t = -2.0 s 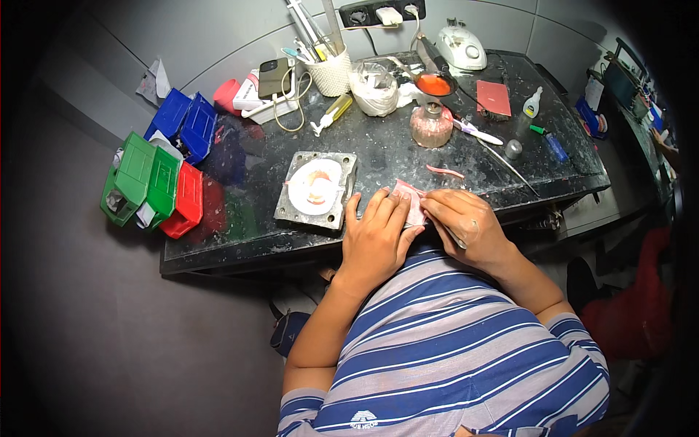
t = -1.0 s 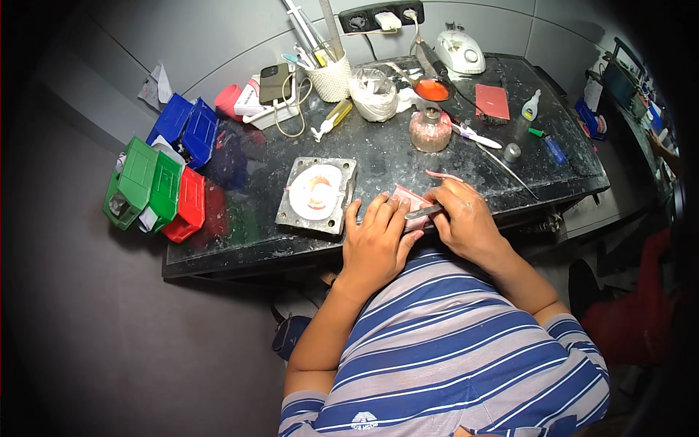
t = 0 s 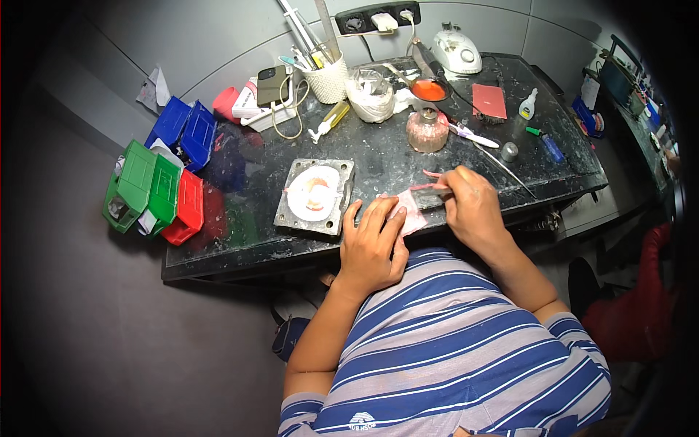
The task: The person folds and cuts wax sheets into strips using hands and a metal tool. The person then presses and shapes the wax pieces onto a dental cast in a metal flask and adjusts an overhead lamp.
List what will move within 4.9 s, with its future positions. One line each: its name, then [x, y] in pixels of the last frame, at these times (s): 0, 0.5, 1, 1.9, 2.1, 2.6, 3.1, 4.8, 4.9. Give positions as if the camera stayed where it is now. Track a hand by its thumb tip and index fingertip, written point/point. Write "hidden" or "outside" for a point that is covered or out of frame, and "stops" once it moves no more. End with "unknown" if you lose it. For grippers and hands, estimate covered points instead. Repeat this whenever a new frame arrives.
metal scalpel: [435, 192] [467, 166] [480, 163] stops
pink wax strip: [426, 187] [440, 180] stops
left hand: [398, 240]/[401, 213] [396, 235]/[400, 215] [401, 240]/[398, 232] [405, 237]/[406, 231] [402, 233]/[403, 229] [397, 231]/[402, 222] [393, 231]/[397, 226] [398, 234]/[402, 226] [399, 234]/[403, 226]
right hand: [450, 195]/[445, 186] [455, 179]/[460, 160] [438, 209]/[442, 191] [419, 239]/[421, 231] [422, 241]/[415, 229] [422, 238]/[410, 223] [415, 235]/[406, 221] [427, 230]/[418, 219] [425, 230]/[417, 218]

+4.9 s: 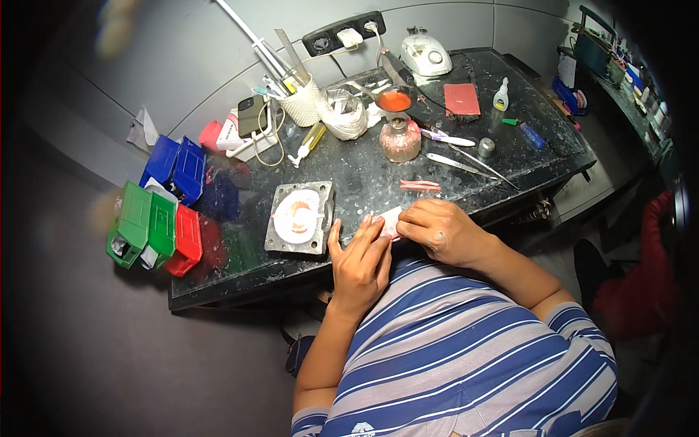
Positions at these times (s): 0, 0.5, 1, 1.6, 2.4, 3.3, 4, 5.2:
pink wax sheet: [389, 223] [393, 223] [393, 222] [390, 226] [389, 225] [387, 234] [398, 227] [375, 238]
left hand: [386, 245]/[388, 237] [389, 246]/[389, 240] [389, 245]/[388, 238] [385, 243]/[381, 244] [385, 244]/[382, 241] [382, 248]/[380, 248] [394, 245]/[391, 234] [371, 250]/[373, 248]
right hand: [410, 239]/[400, 228] [418, 238]/[408, 229] [417, 238]/[408, 226] [401, 243]/[404, 234] [402, 243]/[397, 235] [396, 251]/[395, 242] [409, 241]/[402, 235] [393, 254]/[386, 245]

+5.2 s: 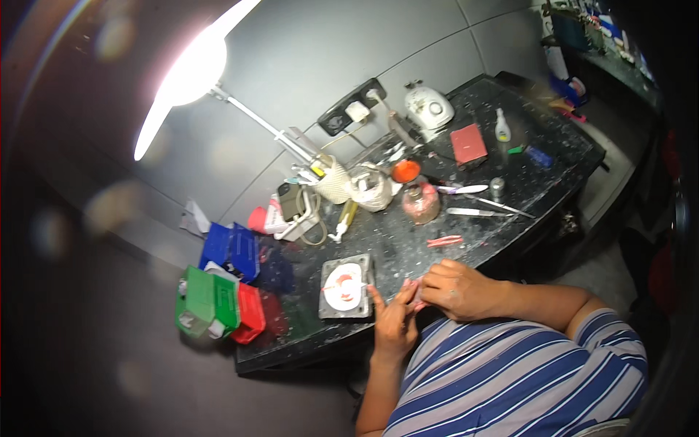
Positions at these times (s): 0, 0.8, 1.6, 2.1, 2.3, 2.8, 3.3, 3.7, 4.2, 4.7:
pink wax sheet: [418, 293] [414, 293] [418, 291] [422, 285] [424, 284] [428, 281] [431, 280] [430, 279] [414, 275] [420, 276]
left hand: [417, 304]/[417, 302] [414, 303]/[413, 302] [419, 304]/[417, 304] [420, 307]/[420, 304] [420, 307]/[421, 305] [421, 305]/[422, 302] [422, 303]/[422, 301] [422, 302]/[423, 300] [412, 294]/[411, 295] [442, 303]/[423, 281]
right hand: [435, 304]/[427, 298] [427, 303]/[420, 298] [428, 302]/[426, 296] [431, 298]/[432, 291] [434, 296]/[435, 290] [439, 294]/[443, 284] [436, 225]/[438, 192] [433, 232]/[434, 209] [480, 203]/[483, 196] [495, 208]/[495, 209]

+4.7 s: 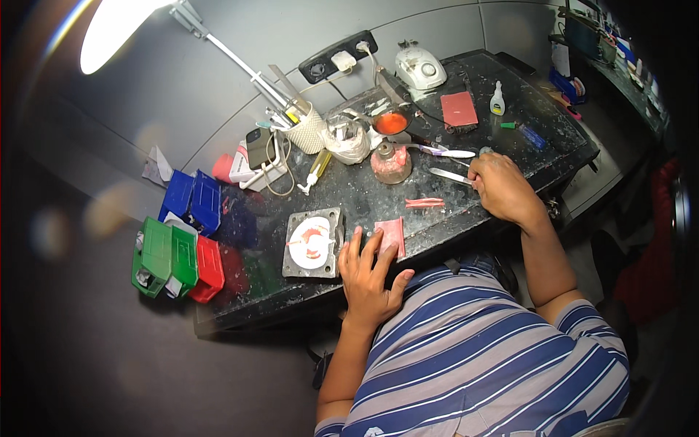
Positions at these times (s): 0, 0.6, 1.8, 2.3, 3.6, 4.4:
metal scalpel: [453, 176] [450, 186] [458, 169] [455, 193] [420, 244] [431, 252]
left hand: [412, 268]/[393, 243] [420, 272]/[400, 236] [422, 269]/[405, 238] [421, 269]/[404, 237] [407, 254]/[400, 240] [410, 253]/[402, 239]
right hand: [476, 177]/[475, 179] [473, 182]/[474, 183] [450, 172]/[443, 170] [430, 193]/[419, 192] [408, 246]/[394, 231] [422, 252]/[406, 237]

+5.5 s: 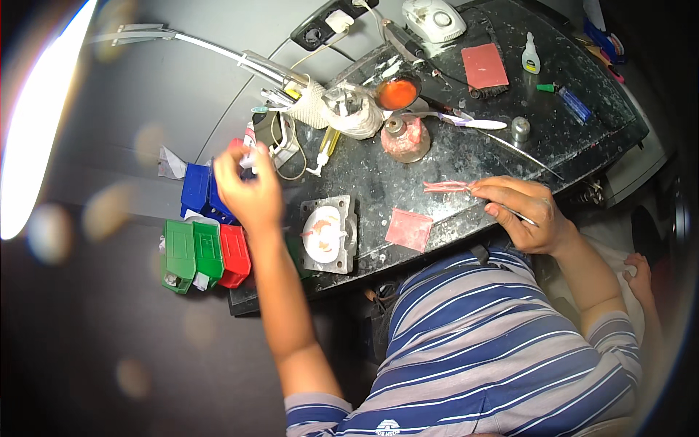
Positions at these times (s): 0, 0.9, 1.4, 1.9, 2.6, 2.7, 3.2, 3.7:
metal scalpel: [505, 208] [504, 210] [504, 210] [505, 210] [504, 208] [509, 206] [511, 186] [508, 182]
metal flask with dental cast: [327, 234] [327, 234] [327, 234] [327, 234] [327, 234] [327, 234] [330, 233] [335, 221]
left hand: [265, 146]/[252, 151] [274, 121]/[264, 123] [272, 123]/[267, 118] [275, 119]/[265, 122] [263, 112]/[249, 131] [254, 120]/[237, 138] [316, 243]/[307, 217] [307, 247]/[295, 232]

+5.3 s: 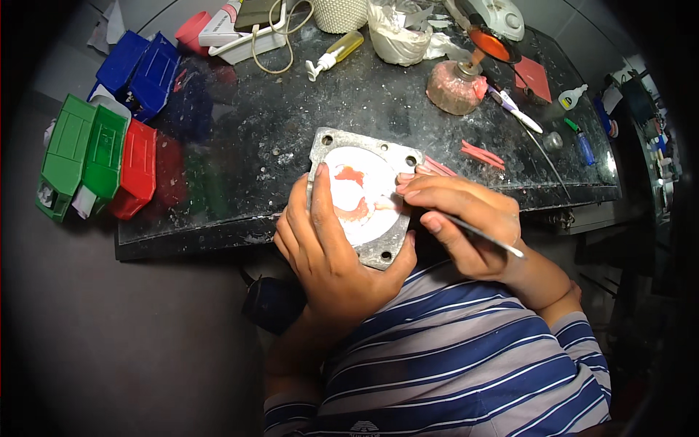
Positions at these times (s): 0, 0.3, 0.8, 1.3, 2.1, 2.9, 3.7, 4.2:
metal scalpel: [464, 226] [500, 211] [501, 222] [456, 176] [412, 151] [427, 157] [444, 193] [450, 178]
left hand: [400, 231]/[324, 167] [410, 227]/[318, 165] [404, 224]/[321, 162] [339, 256]/[332, 146] [361, 264]/[342, 135] [359, 260]/[339, 135] stops
right hand: [420, 220]/[409, 198] [458, 211]/[447, 195] [462, 225]/[448, 211] [429, 192]/[415, 186] [386, 177]/[380, 181] [396, 177]/[389, 183] [399, 204]/[392, 203] [406, 191]/[396, 190]

